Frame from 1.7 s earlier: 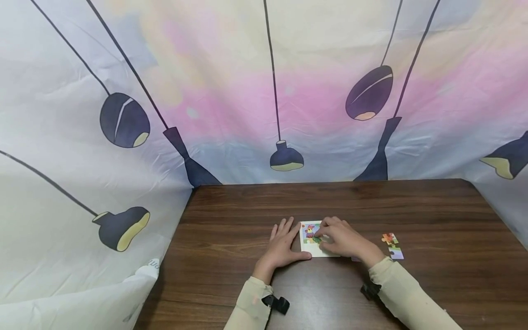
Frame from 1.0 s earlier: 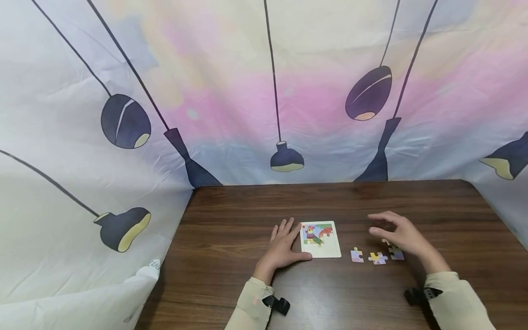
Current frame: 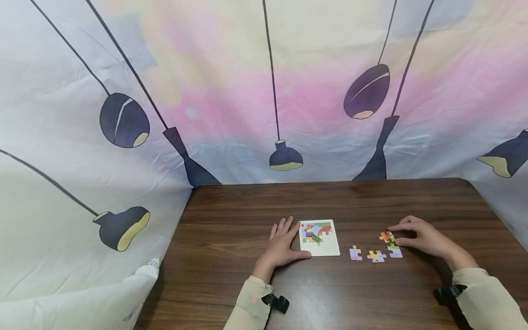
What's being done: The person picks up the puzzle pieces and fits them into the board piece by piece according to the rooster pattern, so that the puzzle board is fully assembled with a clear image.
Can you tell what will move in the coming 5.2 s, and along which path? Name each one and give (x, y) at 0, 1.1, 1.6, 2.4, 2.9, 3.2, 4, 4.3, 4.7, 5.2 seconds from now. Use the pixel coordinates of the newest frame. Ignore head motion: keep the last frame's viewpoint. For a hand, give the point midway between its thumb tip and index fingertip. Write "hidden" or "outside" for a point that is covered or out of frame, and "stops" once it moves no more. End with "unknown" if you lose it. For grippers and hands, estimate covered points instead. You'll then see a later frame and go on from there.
orange and green puzzle piece: (387, 237) (386, 232) (376, 227) (346, 228) (334, 230) (328, 231) (328, 235) stops
right hand: (386, 238) (386, 233) (375, 228) (346, 228) (334, 230) (326, 231) (325, 236) (324, 239) (325, 238) (350, 237)

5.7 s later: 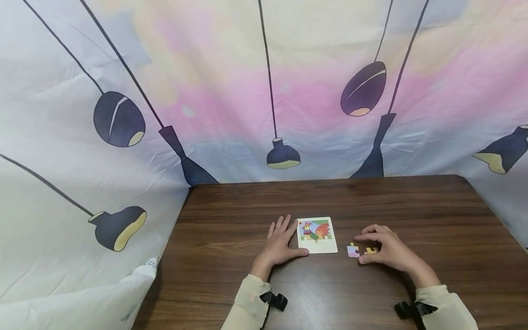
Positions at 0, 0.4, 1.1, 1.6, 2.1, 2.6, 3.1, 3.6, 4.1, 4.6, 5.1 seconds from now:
lavender and pink corner puzzle piece: (353, 251) (353, 251) (352, 251) (350, 248) (336, 244) (317, 242) (309, 243) stops
right hand: (351, 251) (350, 254) (350, 254) (346, 251) (333, 246) (313, 244) (305, 244) (304, 244) (303, 247) (345, 233) (381, 240)

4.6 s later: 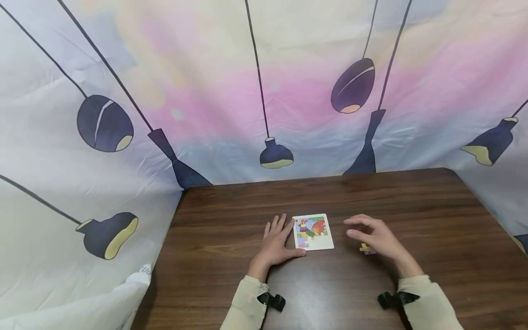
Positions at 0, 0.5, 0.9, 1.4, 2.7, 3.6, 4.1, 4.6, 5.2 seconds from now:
yellow and lavender puzzle piece: (366, 248) (366, 248) (366, 248) (369, 247) (367, 238) (347, 232) (331, 235) (322, 237) (314, 239)
right hand: (340, 230) (376, 235) (375, 242) (366, 249) (366, 240) (345, 234) (328, 237) (317, 238) (311, 241)

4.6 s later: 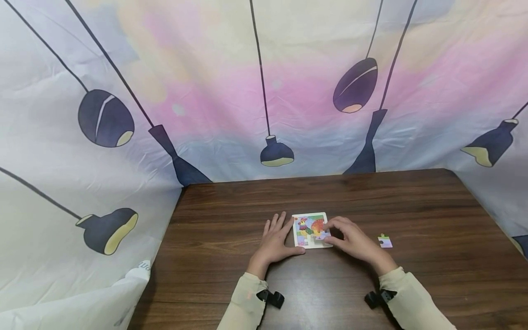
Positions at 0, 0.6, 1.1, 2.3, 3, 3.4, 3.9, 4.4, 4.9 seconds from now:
yellow and lavender puzzle piece: (322, 236) (313, 237) stops
right hand: (317, 237) (310, 239) (309, 242) (323, 237) (372, 234) (384, 241) (383, 246) (381, 248) (378, 250)

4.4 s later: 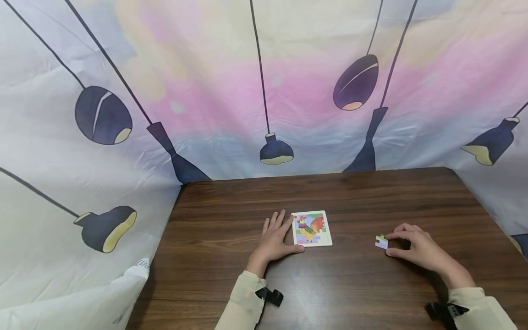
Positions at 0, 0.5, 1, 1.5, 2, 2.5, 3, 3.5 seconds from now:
lavender and green corner puzzle piece: (382, 242) (381, 243) (368, 240) (343, 236) (327, 237) (324, 236) stops
right hand: (380, 247) (377, 249) (364, 242) (340, 239) (323, 239) (319, 238) stops

